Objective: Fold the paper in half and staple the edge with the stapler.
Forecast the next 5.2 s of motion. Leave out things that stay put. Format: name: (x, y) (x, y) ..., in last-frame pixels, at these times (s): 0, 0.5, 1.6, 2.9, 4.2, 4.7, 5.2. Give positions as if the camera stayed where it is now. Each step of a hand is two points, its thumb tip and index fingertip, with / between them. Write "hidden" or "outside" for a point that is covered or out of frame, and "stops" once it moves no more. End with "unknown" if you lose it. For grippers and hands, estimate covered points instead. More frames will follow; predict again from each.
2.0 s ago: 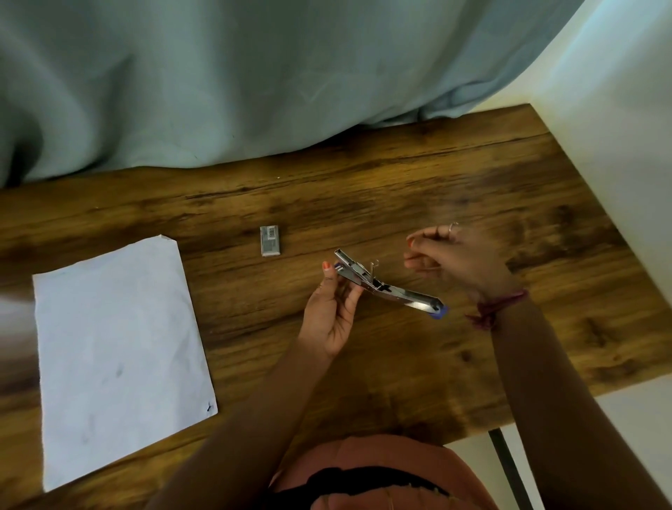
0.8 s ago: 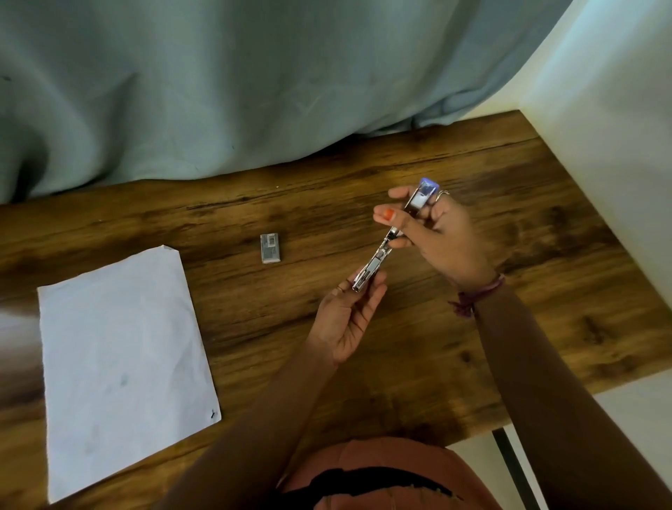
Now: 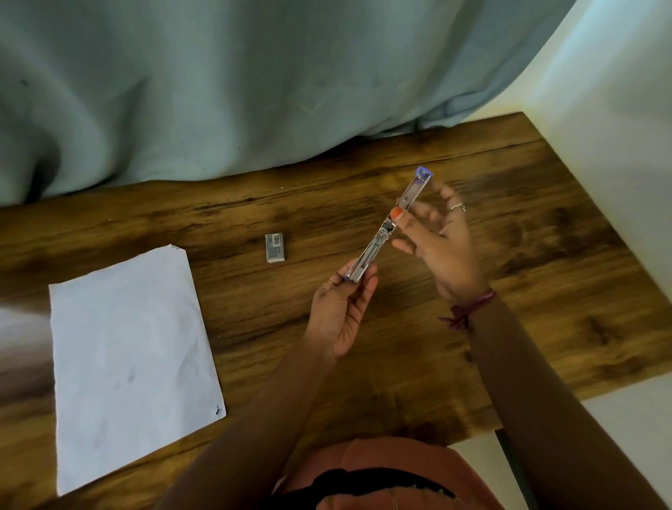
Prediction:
metal stapler with blue tips: (387, 227) (395, 229) (393, 233) (363, 266) (367, 278) (353, 295) (348, 298)
left hand: (359, 277)/(364, 261) (361, 274)/(367, 260) (356, 276)/(362, 266) (343, 262)/(345, 252) (372, 286)/(366, 264) (350, 304)/(339, 279) (341, 306)/(338, 284)
right hand: (396, 211)/(421, 182) (378, 230)/(371, 225) (420, 209)/(406, 196) (375, 254)/(364, 238) (369, 283)/(355, 266) (348, 302)/(342, 286) (344, 310)/(340, 291)

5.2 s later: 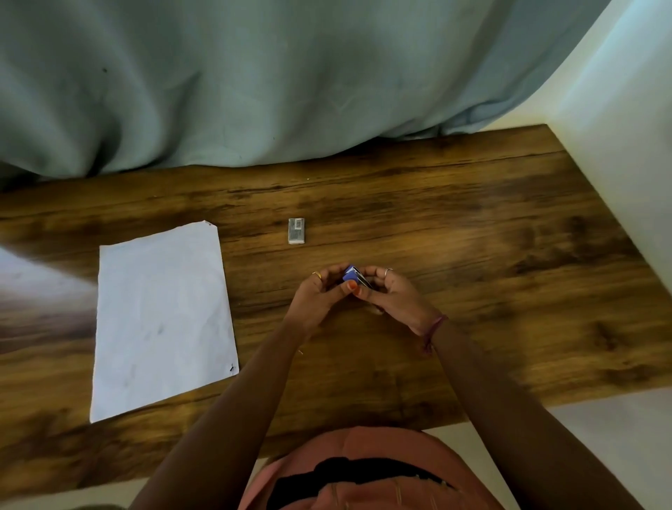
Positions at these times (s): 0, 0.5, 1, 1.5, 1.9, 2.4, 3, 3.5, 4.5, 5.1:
metal stapler with blue tips: (359, 280) (357, 288) (331, 281) (307, 281) (275, 275) stops
white sheet of paper: (164, 315) (164, 315) (164, 315) (164, 315) (164, 315) (183, 310) (214, 307) (221, 309) (210, 298) (198, 278)
left hand: (352, 286)/(351, 266) (318, 287)/(315, 268) (241, 290)/(246, 277) (208, 300)/(217, 289) (198, 308)/(187, 281) (230, 323)/(202, 284) (188, 283)/(154, 269) (164, 301)/(143, 294) (143, 302)/(149, 286) (134, 272)/(125, 272)
right hand: (354, 289)/(352, 272) (343, 289)/(351, 267) (332, 285)/(341, 255) (328, 281)/(331, 248) (269, 294)/(271, 270) (249, 301)/(257, 270) (255, 285)/(270, 257) (251, 292)/(268, 257) (260, 269)/(262, 257) (259, 237)/(256, 226)

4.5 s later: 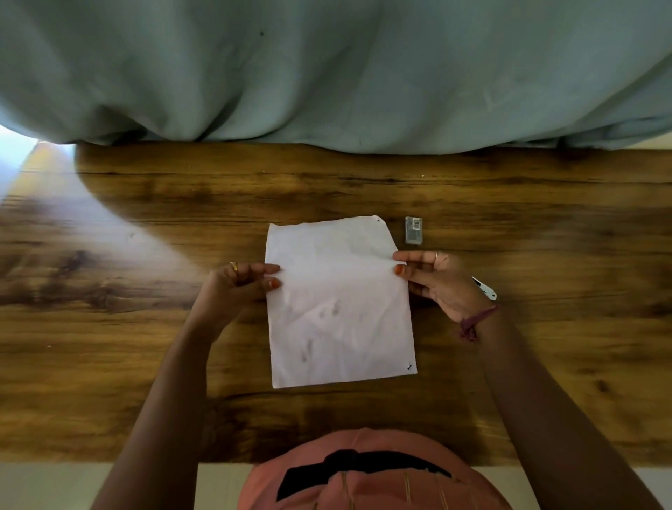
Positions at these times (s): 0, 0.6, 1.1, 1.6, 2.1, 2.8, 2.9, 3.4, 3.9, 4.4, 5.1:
white sheet of paper: (338, 292) (338, 272) (323, 225) (325, 279) (319, 275) stops
left hand: (274, 287)/(277, 270) (277, 255)/(266, 254) (264, 279)/(263, 263) (282, 339)/(281, 317) (289, 309)/(254, 297) (291, 311)/(254, 297) (292, 314)/(253, 297) (292, 313)/(252, 295) (294, 319)/(251, 297) (290, 339)/(314, 310) (320, 357)/(312, 311)
right hand: (396, 270)/(393, 257) (409, 239)/(403, 225) (412, 252)/(404, 240) (404, 304)/(391, 295) (388, 291)/(385, 269) (382, 285)/(385, 274) (382, 287)/(384, 275) (385, 286)/(387, 275) (386, 286)/(388, 274) (381, 325)/(372, 295) (320, 349)/(317, 308)

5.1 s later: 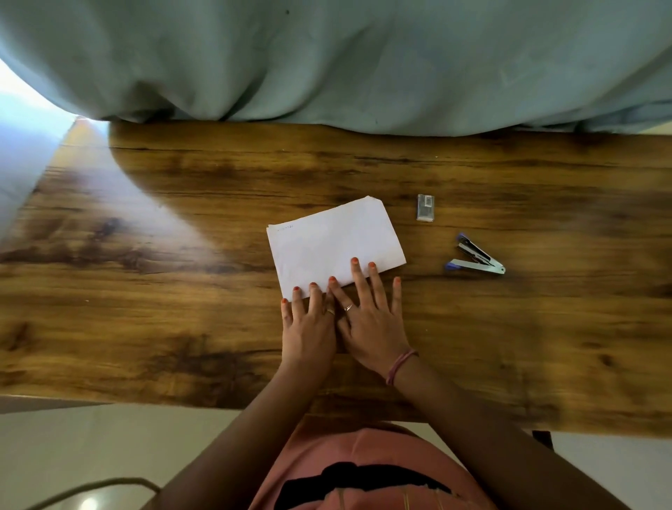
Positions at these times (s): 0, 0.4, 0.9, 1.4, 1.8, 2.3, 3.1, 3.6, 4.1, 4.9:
metal stapler with blue tips: (478, 258) (478, 258) (478, 258) (478, 258) (474, 252) (471, 247) (426, 237) (412, 218) (403, 215) (398, 247)
white sheet of paper: (335, 245) (333, 246) (332, 247) (337, 245) (341, 256) (325, 207) (383, 139) (401, 111) (386, 131) (389, 194)
left hand: (332, 322)/(326, 279) (326, 320)/(311, 282) (318, 326)/(290, 289) (299, 276)/(284, 266) (321, 297)/(322, 268) (314, 257)/(309, 233) (367, 225)/(359, 201) (379, 210)/(368, 186) (367, 211)/(364, 181) (365, 237)/(373, 214)
right hand: (332, 312)/(331, 275) (363, 299)/(359, 265) (398, 282)/(402, 253) (379, 260)/(400, 241) (425, 254)/(426, 225) (454, 270)/(462, 243) (406, 281)/(401, 238) (389, 262)/(397, 213) (387, 248)/(386, 222) (387, 245)/(376, 258)

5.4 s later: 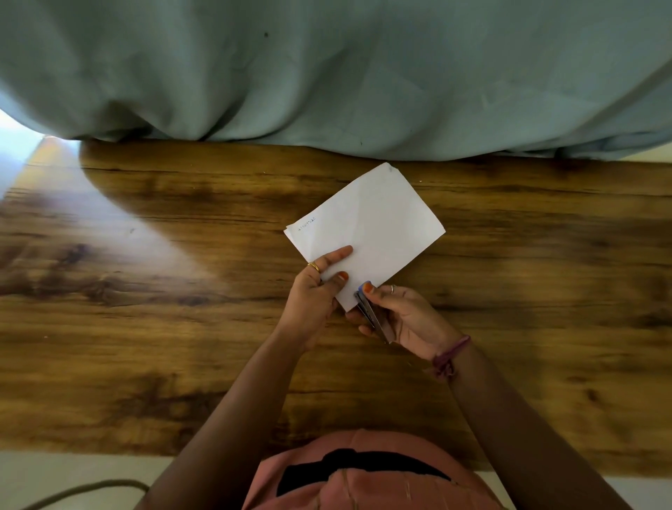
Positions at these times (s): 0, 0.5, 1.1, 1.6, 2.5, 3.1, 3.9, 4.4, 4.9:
white sheet of paper: (366, 231) (365, 237) (366, 244) (366, 245) (359, 249) (361, 253) stops
left hand: (345, 273)/(353, 250) (337, 268)/(331, 243) (369, 297)/(370, 287) (365, 299)/(366, 290) (334, 287)/(341, 282) (335, 291)/(339, 286) (364, 290)/(358, 286) (363, 295)/(351, 288) (332, 290)/(338, 287)
right hand: (364, 287)/(351, 294) (361, 291)/(348, 290) (359, 294)/(352, 293) (352, 296)/(350, 293) (366, 286)/(355, 291) (366, 290)/(353, 295) (364, 295)/(355, 296) (356, 302)/(353, 299) (369, 292)/(359, 298)

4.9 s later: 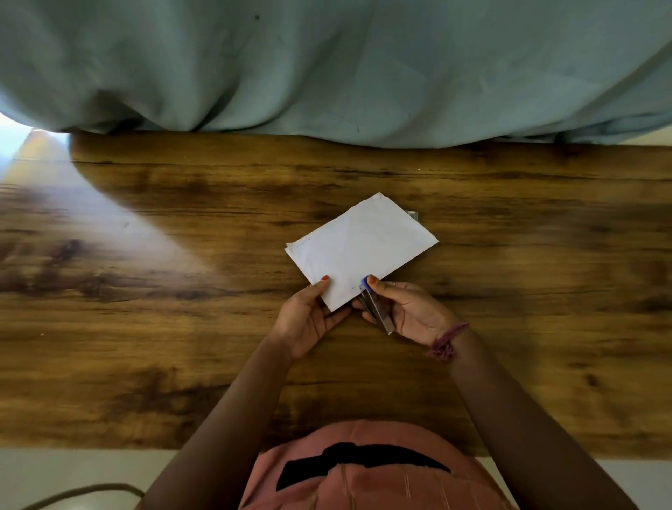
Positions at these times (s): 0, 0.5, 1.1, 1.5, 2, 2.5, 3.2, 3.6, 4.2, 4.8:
metal stapler with blue tips: (377, 305) (381, 300) (376, 303) (378, 301) (415, 315) (421, 291) hidden hidden hidden hidden
white sheet of paper: (360, 247) (361, 250) (359, 249) (356, 247) (352, 246) (349, 242) (342, 286) (344, 285) (353, 306) (351, 302)
left hand: (331, 281)/(337, 279) (328, 282)/(336, 277) (327, 281)/(335, 275) (327, 281)/(334, 274) (324, 280)/(331, 275) (322, 281)/(324, 273) (274, 254)/(315, 271) (326, 290)/(321, 277) (305, 287)/(320, 280) (303, 283)/(317, 278)
right hand: (368, 282)/(358, 288) (371, 277)/(361, 284) (365, 282)/(360, 281) (358, 278)/(360, 283) (394, 301)/(394, 289) (402, 298)/(417, 263) (380, 290)/(372, 276) (379, 287)/(373, 285) (390, 285)/(381, 282) (399, 273)/(390, 281)

